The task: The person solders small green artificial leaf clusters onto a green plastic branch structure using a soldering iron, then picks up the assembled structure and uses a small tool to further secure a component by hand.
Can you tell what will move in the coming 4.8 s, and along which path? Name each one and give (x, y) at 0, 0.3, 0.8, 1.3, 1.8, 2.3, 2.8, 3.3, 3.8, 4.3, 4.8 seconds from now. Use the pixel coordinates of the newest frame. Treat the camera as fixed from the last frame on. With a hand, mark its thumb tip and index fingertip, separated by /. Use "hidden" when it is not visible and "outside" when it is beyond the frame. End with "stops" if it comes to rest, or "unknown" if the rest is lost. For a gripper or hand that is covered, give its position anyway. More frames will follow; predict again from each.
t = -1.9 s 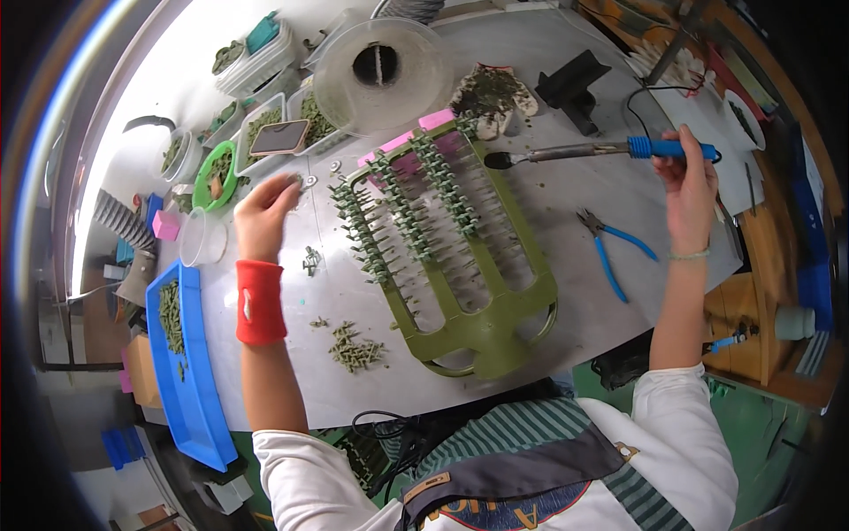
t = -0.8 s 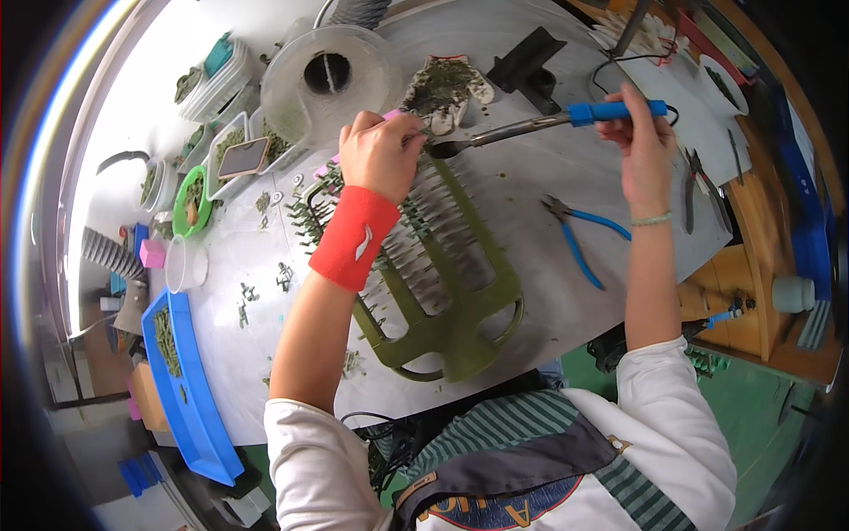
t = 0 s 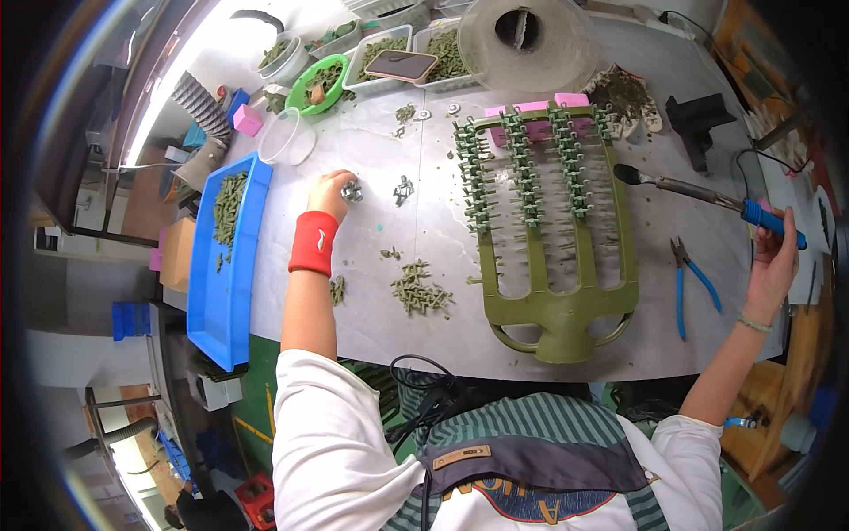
blue-handled soldering iron: (716, 198) (724, 206) (722, 197) (705, 178) (702, 175) (705, 178) (714, 199) (719, 206) (721, 201) (706, 184) (707, 194)
small green leaf cluster: (349, 191) (358, 183) (559, 122) (640, 147) (641, 144) (643, 147) hidden hidden hidden hidden hidden
small green leaf cluster: (357, 195) (357, 195) (357, 195) (357, 195) (357, 195) (357, 195) (357, 195) (352, 191) (614, 149) (622, 153) hidden
left hand: (339, 190)/(351, 179) (345, 190)/(355, 176) (519, 127)/(525, 111) (606, 141)/(610, 132) (605, 139)/(608, 131) (607, 143)/(610, 134) (513, 98)/(508, 90) (354, 198)/(353, 190) (582, 152)/(586, 136) (611, 149)/(612, 140) (600, 149)/(601, 136)
right hand: (786, 219)/(776, 210) (791, 224)/(778, 218) (785, 213)/(772, 211) (767, 194)/(751, 190) (763, 190)/(747, 187) (767, 194)/(751, 191) (784, 216)/(771, 212) (790, 224)/(778, 218) (788, 219)/(773, 214) (769, 200)/(753, 196) (775, 206)/(763, 201)

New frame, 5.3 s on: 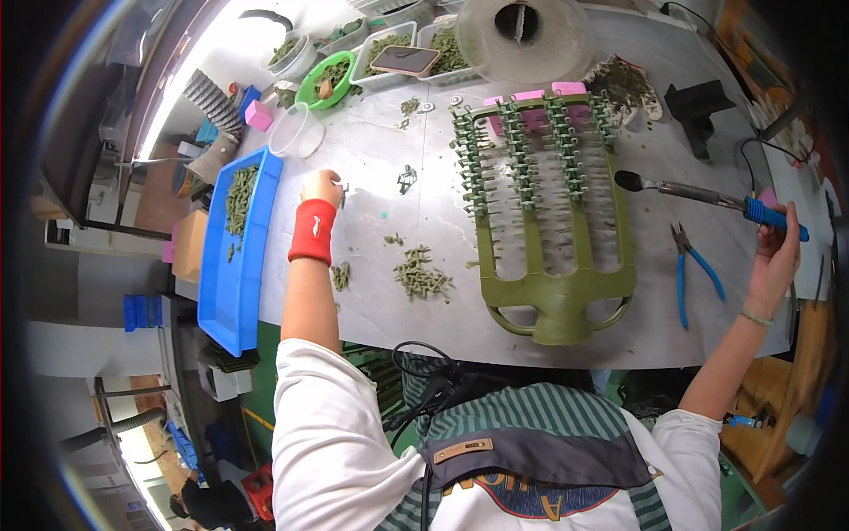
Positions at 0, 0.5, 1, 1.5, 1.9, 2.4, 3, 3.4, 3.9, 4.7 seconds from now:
blue-handled soldering iron: (716, 198) (721, 198) (724, 202) (710, 184) (705, 179) (716, 191) (711, 203) (716, 207) (719, 209) (725, 211)
small green leaf cluster: (341, 200) (346, 183) (389, 147) (632, 151) (639, 156) hidden hidden hidden hidden hidden
small green leaf cluster: (344, 189) (344, 189) (344, 189) (344, 189) (344, 189) (344, 189) (368, 179) (368, 179) (365, 179) (607, 161)
left hand: (340, 185)/(337, 181) (352, 184)/(352, 180) (383, 152)/(385, 140) (608, 145)/(611, 131) (611, 148)/(614, 136) (607, 144)/(611, 129) (370, 171)/(360, 177) (375, 180)/(364, 181) (365, 180)/(361, 175) (568, 163)/(575, 146)
right hand: (789, 213)/(779, 206) (795, 218)/(784, 208) (796, 220)/(782, 215) (778, 199)/(765, 196) (769, 193)/(754, 189) (787, 205)/(773, 199) (788, 214)/(776, 213) (792, 217)/(779, 217) (792, 221)/(780, 220) (795, 226)/(780, 222)

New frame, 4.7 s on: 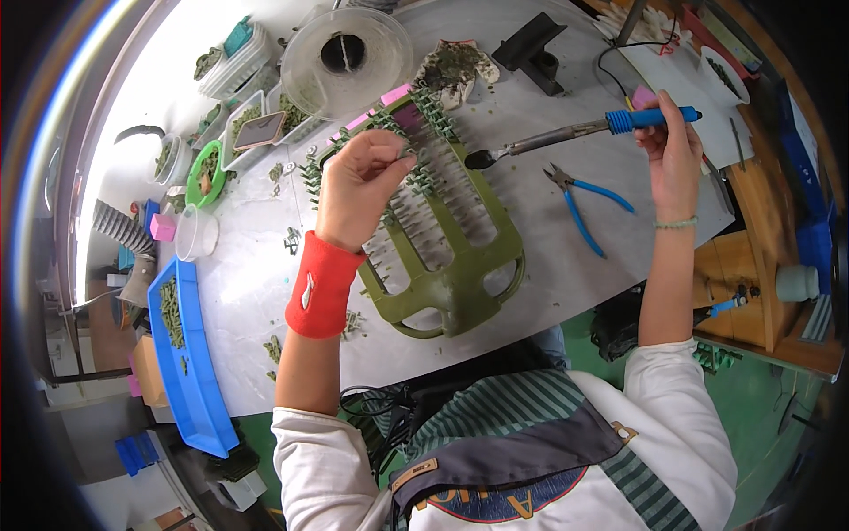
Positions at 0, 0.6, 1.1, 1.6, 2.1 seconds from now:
blue-handled soldering iron: (585, 129) (571, 120) (561, 117) (584, 128) (586, 140)
small green leaf cluster: (406, 151) (444, 142) (455, 137) hidden hidden
left hand: (405, 166)/(406, 147) (448, 143)/(447, 132) (453, 139)/(451, 127) (432, 129)/(428, 117) (294, 253)/(285, 251)
right hand: (667, 100)/(651, 107) (648, 96)/(635, 101) (634, 94)/(617, 100) (663, 101)/(650, 103) (668, 105)/(653, 106)

